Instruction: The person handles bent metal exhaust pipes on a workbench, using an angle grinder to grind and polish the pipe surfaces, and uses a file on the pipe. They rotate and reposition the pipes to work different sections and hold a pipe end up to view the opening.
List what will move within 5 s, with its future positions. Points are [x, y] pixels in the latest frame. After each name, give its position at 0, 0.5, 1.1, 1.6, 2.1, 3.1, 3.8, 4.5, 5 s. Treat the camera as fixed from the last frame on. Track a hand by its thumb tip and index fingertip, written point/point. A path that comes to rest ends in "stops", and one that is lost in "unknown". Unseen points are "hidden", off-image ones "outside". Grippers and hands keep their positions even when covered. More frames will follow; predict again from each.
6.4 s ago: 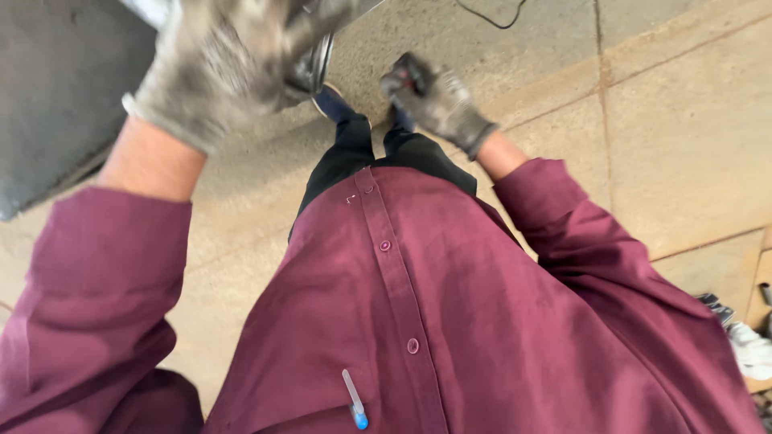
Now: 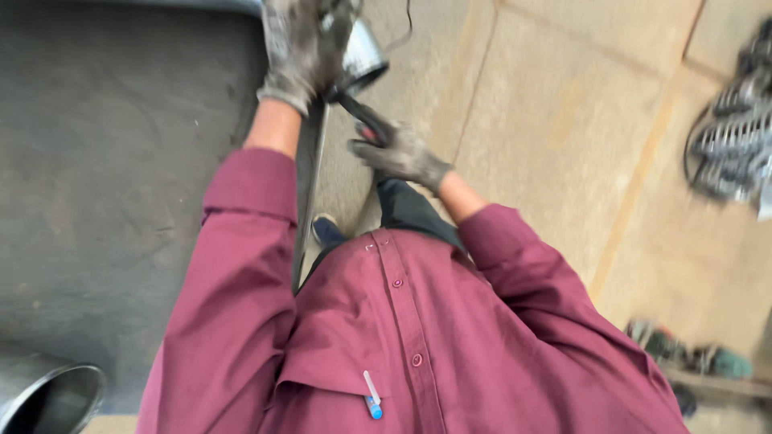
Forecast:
long bent steel exhaust pipe: [352, 42] outside [188, 112] [218, 108] [262, 90] [250, 50] [179, 151] [136, 135] [140, 148]
red-handled deburring tool: [365, 121] outside outside stops
left hand: [346, 17]/[335, 4] [318, 88]/[295, 41] [335, 61]/[320, 53] [339, 89]/[284, 67] [252, 76]/[164, 110] [299, 93]/[222, 80] [154, 153]/[99, 133] [219, 138]/[122, 145] [258, 151]/[175, 167]
right hand: [355, 149]/[361, 114] outside outside [365, 68]/[335, 47] [365, 41]/[337, 26] [375, 86]/[358, 85] [298, 194]/[250, 155] outside outside

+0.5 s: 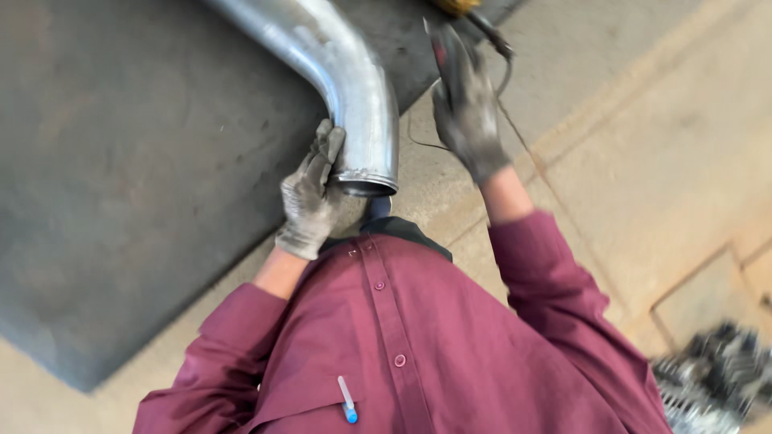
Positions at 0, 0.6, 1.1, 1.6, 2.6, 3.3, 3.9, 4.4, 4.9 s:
long bent steel exhaust pipe: [320, 48] [205, 129] [242, 129] [288, 140] [304, 103] [177, 146] [135, 133] [129, 143] [161, 148]
red-handled deburring tool: [439, 54] [375, 35] stops
flat metal file: hidden outside outside outside outside outside outside outside [148, 99]
left hand: [334, 167]/[337, 129] [353, 168]/[345, 155] [349, 180]/[317, 138] [286, 128]/[194, 105] [307, 171]/[259, 116] [149, 141]/[122, 93] [206, 171]/[114, 135] [234, 198]/[144, 178] [273, 205]/[111, 212]
right hand: [442, 92]/[449, 40] [377, 103]/[361, 94] [379, 181]/[367, 150] [393, 162]/[381, 135] [387, 187]/[377, 174] [252, 237]/[238, 182] outside outside [311, 102]/[270, 105]

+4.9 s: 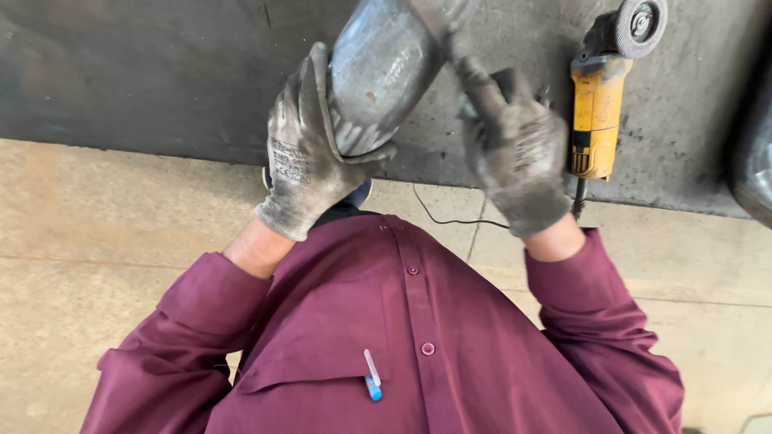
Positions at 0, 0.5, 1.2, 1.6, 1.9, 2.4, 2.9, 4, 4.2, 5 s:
long bent steel exhaust pipe: [388, 54] [406, 41] [397, 35] [396, 22] [396, 16] [367, 26] [358, 43] outside outside outside
flat metal file: [440, 34] [377, 67] [449, 2] [365, 82] [365, 88] [440, 21] [402, 48] outside [335, 90] outside
left hand: [389, 158]/[315, 51] [394, 156]/[313, 58] [391, 146]/[303, 56] [379, 149]/[291, 55] [375, 150]/[287, 53] [363, 147]/[279, 54] [355, 144]/[268, 50] [359, 131]/[274, 28] [360, 123]/[273, 17] [348, 139]/[262, 36]
right hand: [496, 138]/[473, 111] [476, 130]/[437, 77] [485, 76]/[454, 16] [455, 119]/[437, 84] [450, 141]/[430, 102] [457, 102]/[446, 50] [429, 118]/[414, 75] [414, 75]/[413, 39] [425, 101]/[404, 69] [438, 16]/outside

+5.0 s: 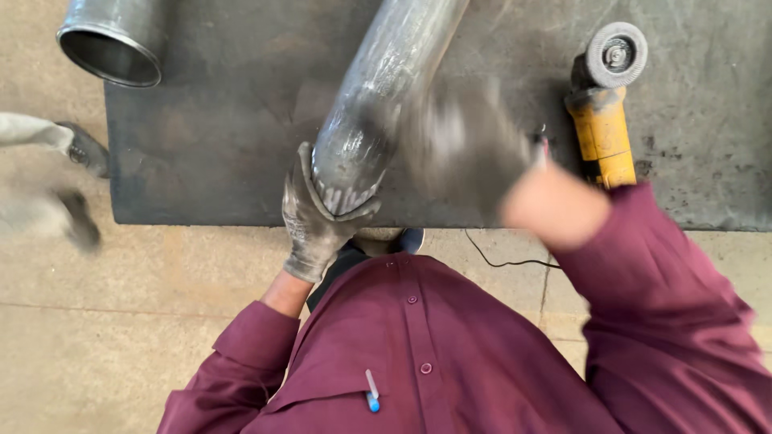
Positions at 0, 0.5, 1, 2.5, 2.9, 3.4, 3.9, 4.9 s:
long bent steel exhaust pipe: [410, 36] [406, 44] [404, 67] [362, 63] [372, 55] [355, 40] [341, 26] [346, 70]
flat metal file: [368, 111] [423, 61] [495, 149] [664, 166] stops
yellow angle grinder: [601, 121] [601, 121] [601, 121] [601, 121] [601, 121] [604, 132] [593, 128] [681, 134]
left hand: [376, 207]/[302, 147] [385, 196]/[322, 130] [427, 48]/[420, 21] [251, 256]/[218, 165] [340, 158]/[306, 64] unknown
right hand: [417, 113]/[388, 72] [446, 148]/[440, 124] [501, 194]/[516, 164] [309, 165]/[351, 129] [392, 166]/[394, 140] [614, 187]/[652, 165] [565, 176]/[625, 139] [574, 66]/[608, 31]

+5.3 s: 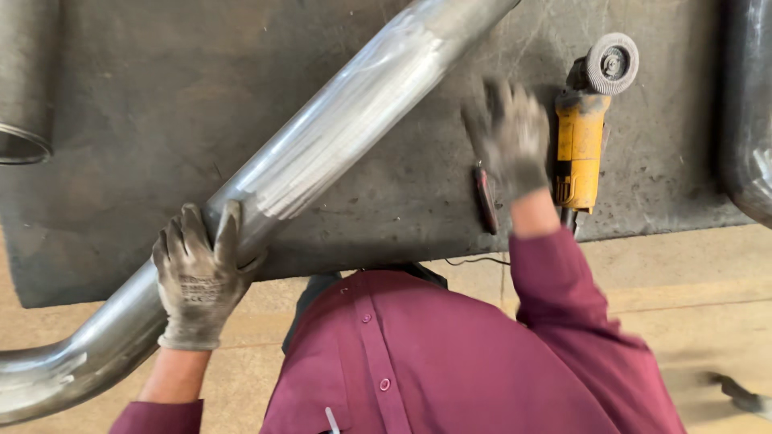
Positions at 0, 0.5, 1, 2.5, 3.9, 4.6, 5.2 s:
long bent steel exhaust pipe: [296, 163] [326, 143] [323, 134] [330, 140] [320, 145] [319, 144] [308, 151]
flat metal file: [588, 177] [588, 177] [568, 210] [421, 104] [428, 77] [395, 96] [366, 112]
left hand: [265, 251]/[228, 197] [321, 208]/[295, 109] [314, 203]/[290, 97] [323, 207]/[297, 99] [318, 203]/[288, 92] [317, 206]/[284, 93] [313, 201]/[290, 90]
right hand: [468, 105]/[489, 84] [593, 212]/[595, 219] [594, 169]/[605, 173] [422, 127]/[432, 83] [420, 108]/[431, 81] [444, 75]/[448, 51] [393, 151]/[398, 112]

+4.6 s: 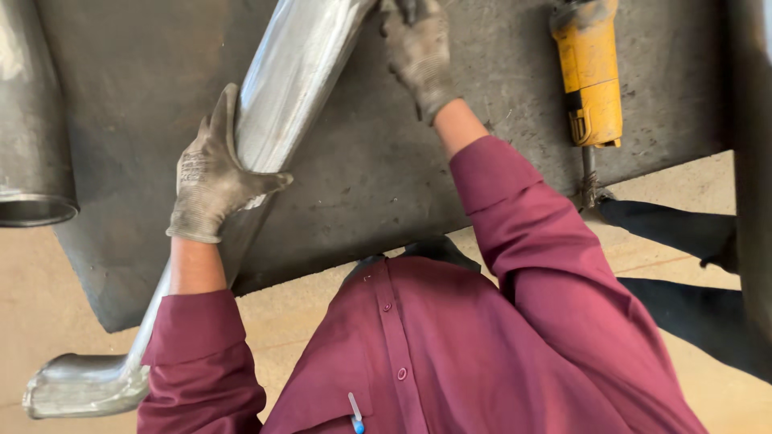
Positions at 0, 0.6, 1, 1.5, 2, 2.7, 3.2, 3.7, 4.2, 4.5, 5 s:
long bent steel exhaust pipe: [271, 127] [263, 136] [267, 124] [242, 155] [242, 164] [273, 180] [277, 189] [293, 162] [260, 204] [263, 208] [297, 191]
flat metal file: [339, 56] [316, 82] [320, 62] outside hidden hidden hidden hidden hidden hidden outside
left hand: [287, 188]/[222, 85] [280, 184]/[229, 80] [300, 167]/[218, 80] [283, 168]/[231, 116] [170, 391]/[153, 416] [148, 382]/[136, 335] [139, 376]/[120, 366] [292, 233]/[236, 215] [273, 281]/[227, 251] [262, 272]/[213, 250] [266, 259]/[225, 243]
right hand: [383, 17]/outside [351, 114]/[345, 72] [351, 107]/[347, 72] outside outside outside outside outside [582, 129]/[605, 115] [590, 101]/[615, 73] [577, 27]/[591, 8]

